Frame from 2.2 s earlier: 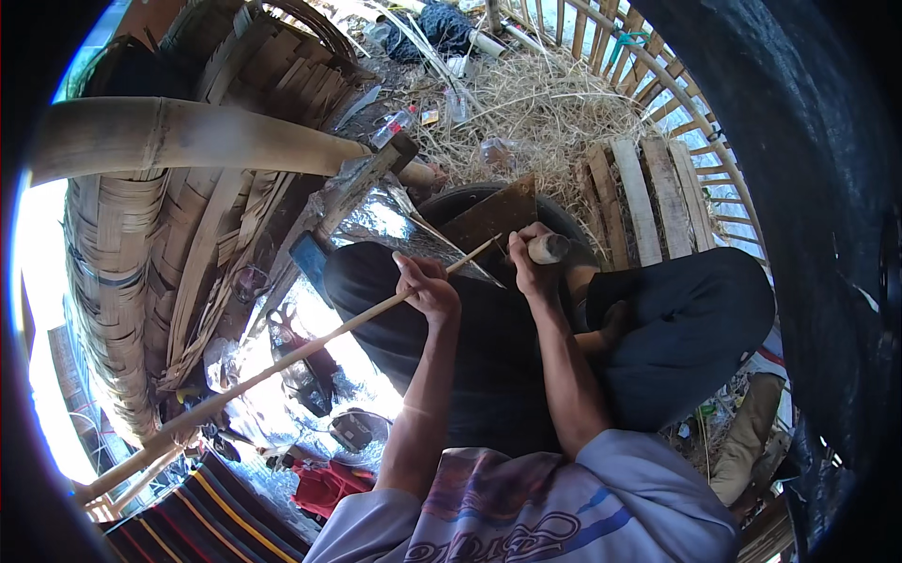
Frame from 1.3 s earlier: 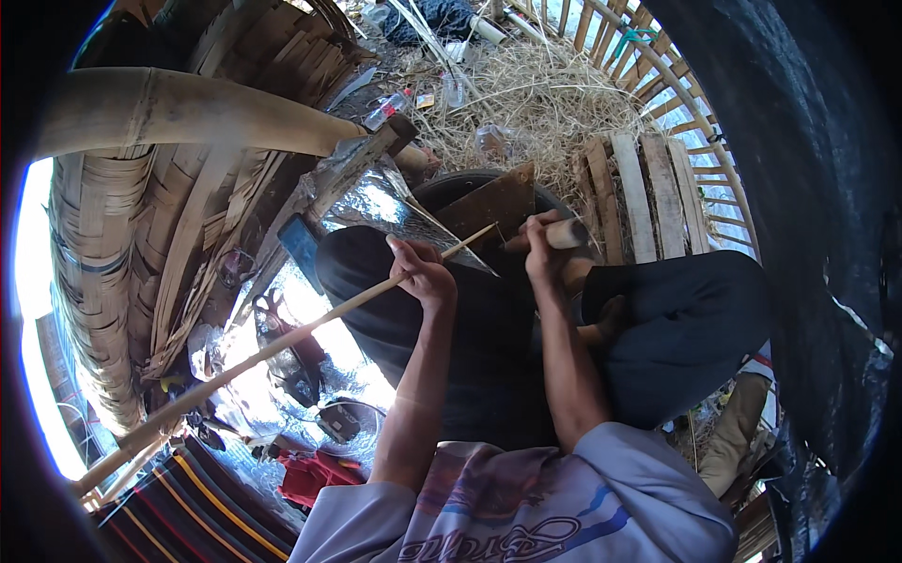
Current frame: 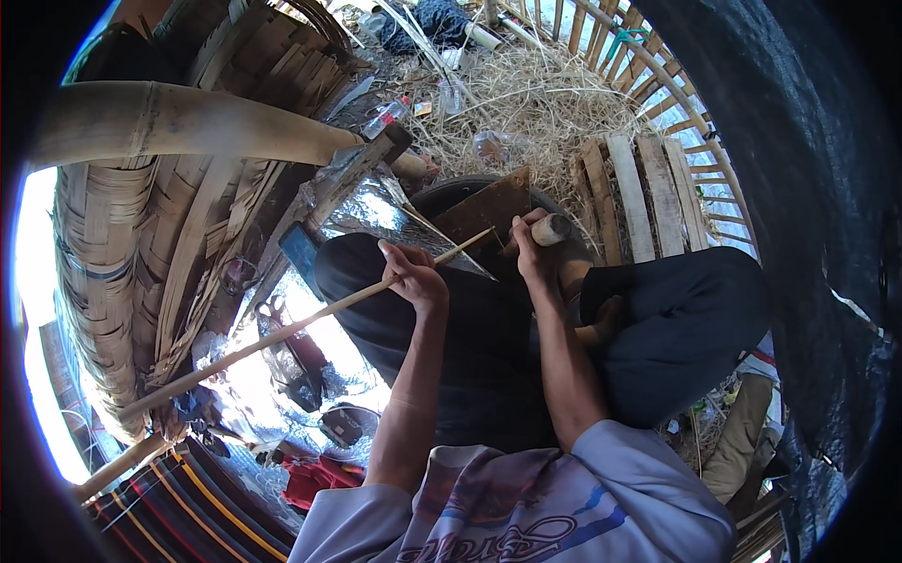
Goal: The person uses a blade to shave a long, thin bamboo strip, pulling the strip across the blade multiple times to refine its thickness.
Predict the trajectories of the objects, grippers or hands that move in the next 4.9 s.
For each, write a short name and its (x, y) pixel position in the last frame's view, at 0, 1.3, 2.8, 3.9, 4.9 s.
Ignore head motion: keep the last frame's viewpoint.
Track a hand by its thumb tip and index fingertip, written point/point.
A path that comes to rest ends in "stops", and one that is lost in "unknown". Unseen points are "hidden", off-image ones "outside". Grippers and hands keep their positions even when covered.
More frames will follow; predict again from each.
wooden-handled blade tool: (538, 234) (557, 226) (563, 227) (565, 225) (576, 226)
right hand: (523, 217)/(530, 226) (543, 210)/(550, 221) (544, 207)/(553, 215) (550, 205)/(558, 216) (558, 203)/(563, 216)

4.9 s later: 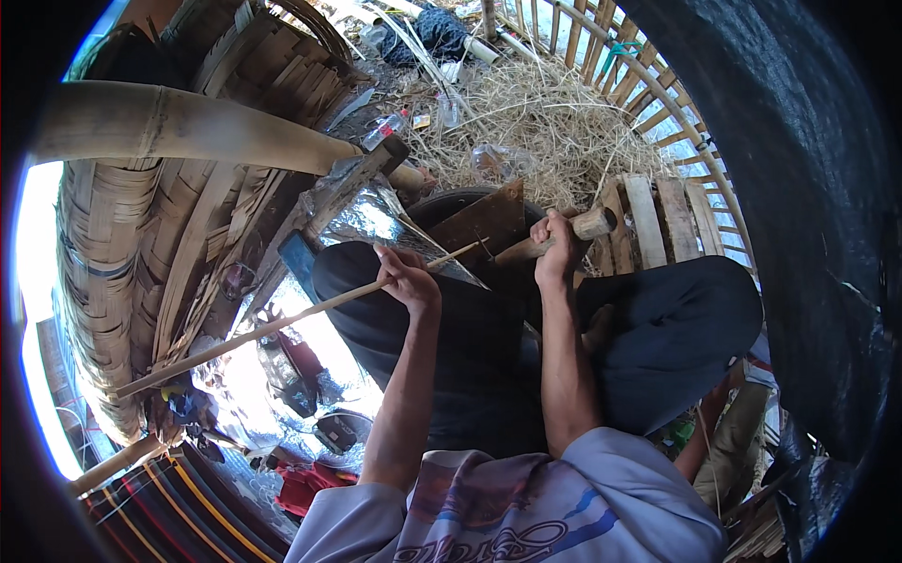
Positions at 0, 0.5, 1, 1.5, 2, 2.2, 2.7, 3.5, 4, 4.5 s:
long thin bamboo strip: (307, 312) (307, 306) (303, 307) (305, 302) (304, 305) (305, 304) (302, 300) (301, 297) (300, 299) (303, 293)
wooden-handled blade tool: (564, 234) (557, 232) (554, 231) (549, 230) (556, 234) (547, 235) (563, 233) (543, 231) stops
right hand: (546, 211)/(551, 224) (537, 211)/(545, 220) (540, 210)/(547, 220) (534, 211)/(542, 221) (536, 212)/(546, 220) (528, 215)/(538, 224) (536, 213)/(545, 222) (523, 214)/(527, 226) stops

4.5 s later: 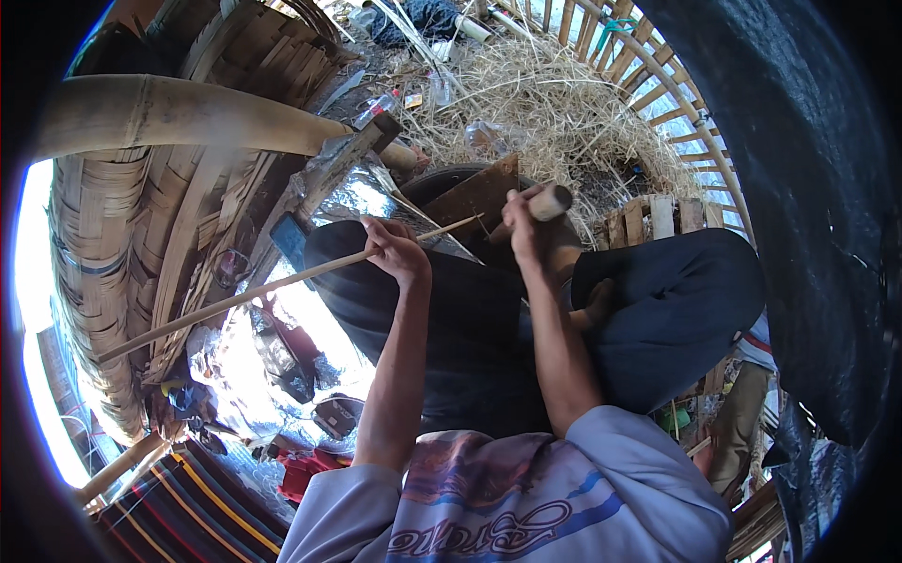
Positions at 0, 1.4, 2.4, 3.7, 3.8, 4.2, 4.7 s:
long thin bamboo strip: (296, 277) (294, 277) (291, 275) (290, 267) (289, 265) (296, 261) (286, 259)
wooden-handled blade tool: (537, 210) (534, 210) (524, 218) (539, 216) (545, 221) (525, 220) (513, 213)
left hand: (361, 226)/(391, 245) (366, 218)/(394, 239) (363, 220)/(392, 240) (367, 212)/(396, 231) stops
right hand: (514, 193)/(518, 208) (509, 193)/(512, 207) (497, 200)/(503, 211) (508, 198)/(512, 213) (506, 200)/(512, 216) (496, 200)/(500, 216) (487, 209)/(495, 225)

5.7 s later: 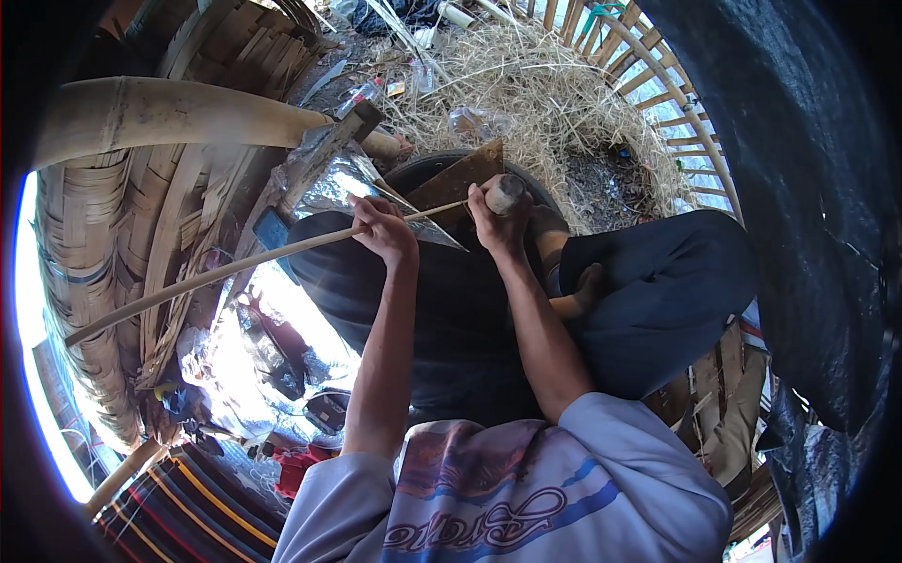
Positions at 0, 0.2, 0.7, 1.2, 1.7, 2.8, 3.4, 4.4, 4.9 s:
long thin bamboo strip: (273, 253) (273, 260) (268, 251) (265, 257) (271, 259) (266, 242) (245, 237) (309, 312) (348, 319)
wooden-handled blade tool: (500, 197) (517, 208) (504, 208) (536, 203) (515, 211) (501, 195) (532, 176) (518, 199) (506, 201)
left hand: (349, 198)/(382, 219) (350, 198)/(382, 218) (350, 199)/(382, 218) (350, 198)/(378, 216) (355, 197)/(386, 218) (356, 190)/(389, 210) (260, 219)/(289, 212) (137, 424)/(183, 422) (213, 514)/(244, 482)
right hand: (475, 184)/(481, 200) (479, 187)/(485, 202) (477, 190)/(483, 205) (493, 181)/(499, 198) (482, 184)/(489, 200) (490, 177)/(494, 191) (515, 154)/(515, 168) (492, 179)/(498, 198) (475, 189)/(488, 205)

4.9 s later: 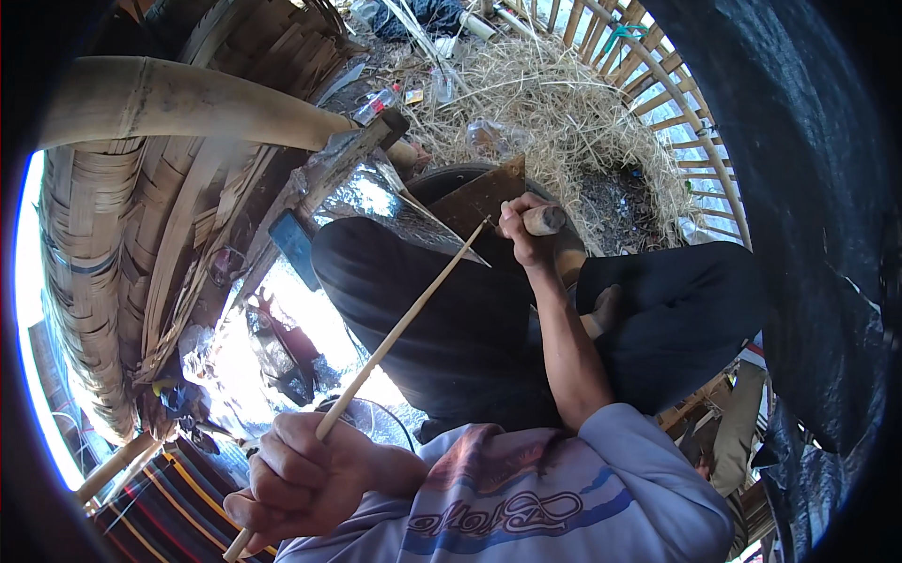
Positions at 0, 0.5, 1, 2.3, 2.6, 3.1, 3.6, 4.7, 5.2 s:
long thin bamboo strip: (392, 338) (391, 334) (396, 336) (376, 321) (373, 321) (364, 325) (367, 291) (321, 285) (320, 301)
wooden-handled blade tool: (536, 221) (547, 225) (560, 221) (510, 221) (574, 223) (540, 212) (529, 209) (552, 213) (558, 208)
left hand: (244, 538)/(280, 506) (240, 548)/(294, 514) (240, 550)/(279, 513) (183, 499)/(240, 465) (180, 499)/(234, 464) (169, 485)/(225, 452) (116, 416)/(190, 382) (122, 344)/(173, 335) (140, 375)/(187, 363)
right hand: (506, 207)/(517, 223) (515, 206)/(521, 220) (521, 201)/(527, 216) (487, 214)/(497, 224) (535, 202)/(535, 211) (517, 198)/(523, 213) (502, 202)/(508, 216) (524, 196)/(530, 207) (533, 192)/(540, 200)

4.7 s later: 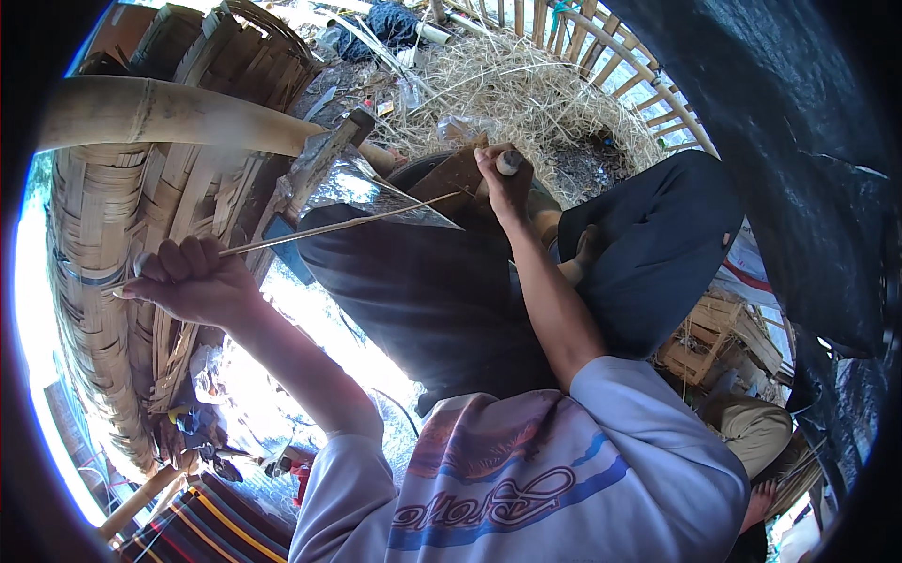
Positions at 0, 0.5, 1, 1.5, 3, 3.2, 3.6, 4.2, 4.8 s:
long thin bamboo strip: (296, 235) (297, 254) (303, 254) (298, 254) (305, 257) (305, 260) (303, 253) (300, 237) (300, 233)
left hand: (126, 290)/(171, 284) (139, 324)/(181, 313) (139, 325)/(183, 313) (135, 326)/(179, 314) (141, 333)/(188, 322) (141, 341)/(187, 327) (134, 326)/(181, 312) (128, 299)/(176, 291) (127, 293)/(175, 282)
right hand: (476, 154)/(485, 163) (487, 152)/(495, 159) (496, 147)/(501, 160) (489, 152)/(491, 163) (478, 144)/(481, 156) (487, 142)/(488, 158) (480, 149)/(486, 163) (480, 145)/(483, 158) (483, 152)/(486, 162)

